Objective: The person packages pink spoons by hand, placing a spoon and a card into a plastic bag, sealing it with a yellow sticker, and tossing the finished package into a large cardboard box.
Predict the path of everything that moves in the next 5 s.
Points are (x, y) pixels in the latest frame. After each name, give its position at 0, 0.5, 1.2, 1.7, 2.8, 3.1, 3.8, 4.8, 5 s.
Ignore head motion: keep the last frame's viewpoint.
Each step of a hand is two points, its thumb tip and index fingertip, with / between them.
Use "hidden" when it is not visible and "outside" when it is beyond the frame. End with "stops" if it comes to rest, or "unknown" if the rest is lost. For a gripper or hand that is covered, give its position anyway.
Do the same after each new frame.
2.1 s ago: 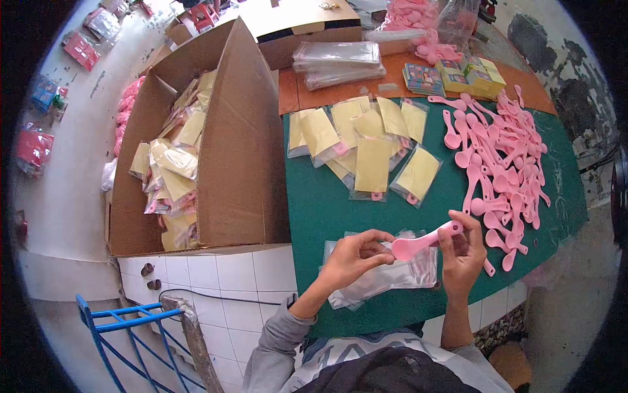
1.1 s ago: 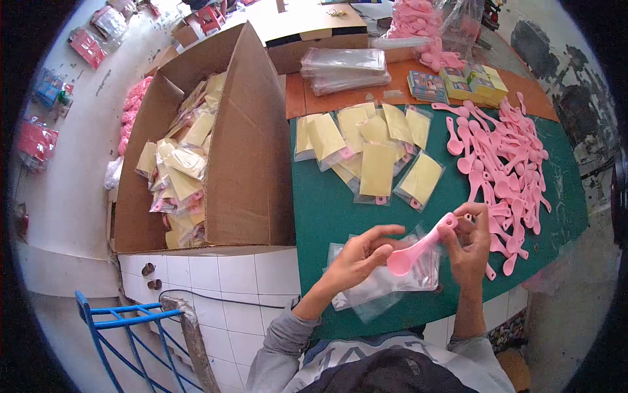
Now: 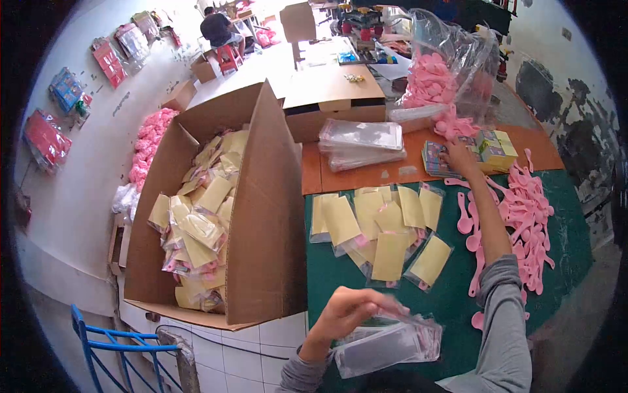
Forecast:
pink plastic spoon: (387, 312) (380, 306) (390, 309) (399, 313) (408, 340) hidden hidden (393, 351) (394, 357)
clear plastic bag: (392, 312) (392, 301) (400, 308) (413, 308) (415, 335) (400, 324) (383, 328) (383, 343) (384, 347)
picture card with yellow back: (440, 156) (448, 160) (438, 305) (434, 311) (405, 331) (393, 310) (384, 318) (381, 327) (382, 331)
left hand: (377, 307)/(395, 309) (382, 280)/(398, 279) (393, 295)/(404, 293) (400, 304)/(405, 297) (376, 341)/(382, 322) (372, 351)/(361, 319) (373, 364)/(370, 332) (365, 372)/(379, 364) (368, 373)/(375, 365)
right hand: (441, 155)/(446, 144) (464, 154)/(464, 147) (461, 281)/(456, 275) (448, 295)/(444, 288) (429, 330)/(438, 325) (406, 353)/(411, 335) (381, 376)/(387, 371) (399, 360)/(400, 354) (401, 364)/(401, 361)

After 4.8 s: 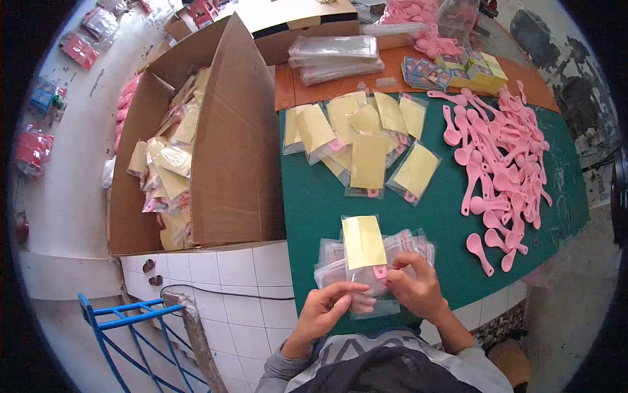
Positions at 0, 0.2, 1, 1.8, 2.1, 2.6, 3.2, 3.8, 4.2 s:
pink plastic spoon: (380, 270) (382, 278) (385, 291) (384, 293) (393, 306) hidden hidden hidden hidden
clear plastic bag: (367, 260) (369, 267) (370, 265) (369, 265) (387, 272) hidden hidden hidden hidden
picture card with yellow back: (364, 242) (366, 247) (369, 260) (369, 261) (386, 267) hidden hidden hidden hidden
bunch of yellow spoon packages: (360, 139) (360, 139) (360, 139) (360, 139) (360, 139) (366, 131) (366, 120) (389, 97) (146, 131)
left hand: (349, 297)/(364, 287) (354, 299)/(360, 288) (361, 301)/(356, 297) (360, 298)/(354, 279) (367, 306)/(365, 272) (361, 157)/(323, 109) (381, 163)/(337, 101) (414, 144)/(340, 51) (161, 164)/(98, 118)
right hand: (388, 283)/(388, 274) (391, 289)/(390, 283) (392, 288)/(394, 289) (392, 290)/(394, 269) (395, 286)/(386, 277) (391, 145)/(415, 127) (370, 122)/(379, 96) (424, 82)/(396, 78) (136, 88)/(138, 111)

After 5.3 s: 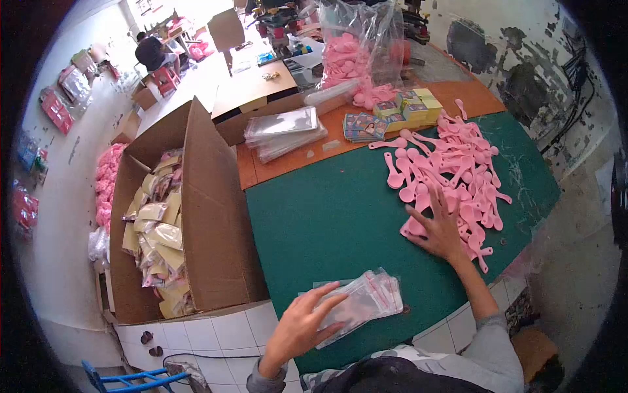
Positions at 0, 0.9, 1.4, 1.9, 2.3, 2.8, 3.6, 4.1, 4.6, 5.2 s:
pink plastic spoon: hidden hidden (404, 175) (404, 175) (402, 166) (336, 191) (349, 172) (340, 188) (317, 224) (295, 225)
clear plastic bag: (355, 305) (355, 305) (355, 305) (352, 304) (333, 260) (329, 218) (335, 205) (336, 216) (322, 215) (306, 202)
picture card with yellow back: (364, 126) (364, 126) (364, 126) (364, 126) (364, 126) (364, 126) (364, 126) (364, 126) (364, 126) (352, 135)
left hand: (344, 323)/(343, 292) (345, 301)/(345, 286) (342, 299)/(341, 293) (349, 307)/(349, 300) (320, 262)/(321, 258) (317, 224)/(314, 220) (323, 209)/(320, 196) (331, 211)/(331, 195) (316, 193)/(327, 193) (293, 190)/(306, 192)
right hand: (410, 238)/(409, 208) (378, 157)/(387, 138) (440, 231)/(449, 196) (434, 221)/(443, 196) (400, 177)/(404, 166) (356, 187)/(346, 177) (368, 155)/(373, 139) (352, 169)/(355, 153) (338, 189)/(332, 177) (364, 137)/(363, 134)

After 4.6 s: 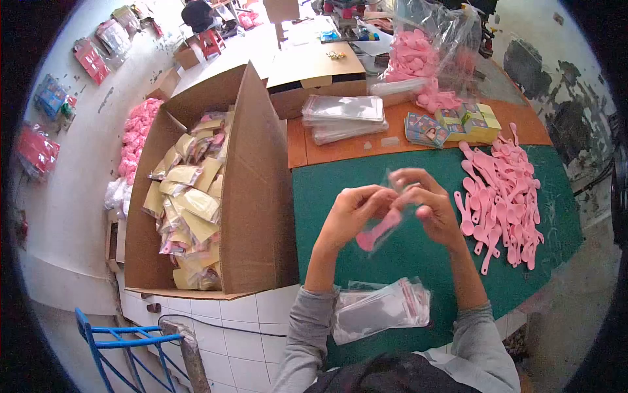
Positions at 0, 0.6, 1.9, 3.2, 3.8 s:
pink plastic spoon: (381, 228) (354, 224) (372, 248) hidden hidden
clear plastic bag: (385, 218) (367, 200) (387, 239) (369, 198) (368, 199)
picture card with yellow back: (425, 129) (421, 139) (399, 234) (368, 188) (367, 188)
left hand: (384, 194)/(393, 195) (360, 186)/(371, 190) (398, 220)/(397, 193) (361, 228)/(349, 209) (358, 228)/(353, 209)
right hand: (417, 199)/(407, 182) (433, 143)/(431, 140) (410, 228)/(401, 218) (377, 240)/(374, 222) (371, 240)/(372, 230)

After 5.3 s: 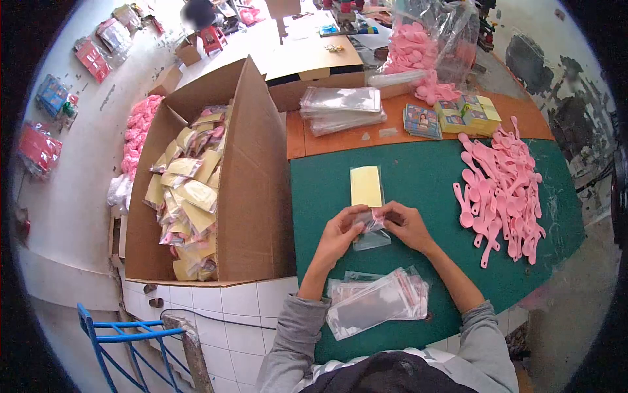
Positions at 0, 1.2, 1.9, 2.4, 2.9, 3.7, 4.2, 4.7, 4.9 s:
pink plastic spoon: (378, 213) (382, 208) (380, 216) (380, 216) (377, 217) (362, 186) stops
clear plastic bag: (369, 204) (373, 206) (366, 198) (366, 199) (365, 198) (358, 168) stops
picture card with yellow back: (366, 187) (367, 191) (364, 194) (364, 194) (364, 193) (359, 163) stops
pink plastic spoon: (462, 206) (462, 206) (462, 206) (462, 206) (462, 206) (463, 222) (453, 222) (448, 214) (419, 217)
clear plastic bag: hidden hidden hidden hidden (372, 302) (379, 303) (379, 299) (383, 267) (387, 257)
left hand: (366, 226)/(364, 207) (365, 230)/(359, 215) (362, 223)/(355, 220) (360, 222)/(355, 218) (358, 223)/(354, 202) (387, 285)/(386, 277) (386, 283)/(385, 276) (377, 266)/(374, 262) (380, 261)/(377, 254)
right hand: (382, 223)/(379, 213) (388, 219)/(391, 213) (386, 208)/(389, 209) (385, 209)/(389, 208) (385, 214)/(381, 203) (457, 195)/(458, 186) (457, 203)/(458, 188) (437, 204)/(437, 186) (421, 203)/(425, 183)

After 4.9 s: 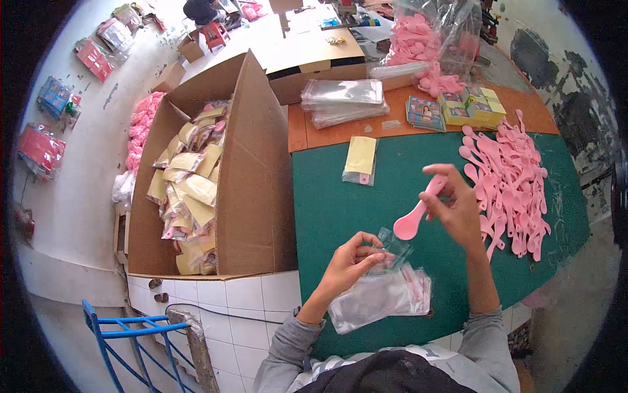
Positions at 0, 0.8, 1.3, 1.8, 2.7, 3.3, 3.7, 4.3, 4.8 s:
pink plastic spoon: (419, 209) (407, 229) (415, 222) (395, 231) (355, 253) (349, 247) (373, 247) (368, 246) (364, 244)
clear plastic bag: (389, 252) (391, 253) (388, 254) (391, 244) (366, 249) (366, 228) (389, 235) (373, 234) (377, 236)
picture card with yellow back: (425, 112) (425, 112) (425, 112) (425, 112) (421, 113) (427, 174) (417, 192) (393, 215) (396, 226)
left hand: (381, 255)/(378, 248) (384, 247)/(392, 231) (380, 247)/(380, 238) (380, 241)/(389, 231) (344, 238)/(365, 241) (350, 215)/(363, 219) (379, 223)/(389, 225) (367, 221)/(375, 222) (372, 226)/(381, 218)
right hand: (423, 196)/(427, 175) (416, 212)/(414, 195) (423, 205)/(424, 187) (403, 220)/(415, 204) (432, 124)/(434, 117) (441, 169)/(438, 151) (427, 198)/(434, 153) (420, 205)/(425, 198) (429, 219)/(418, 210)

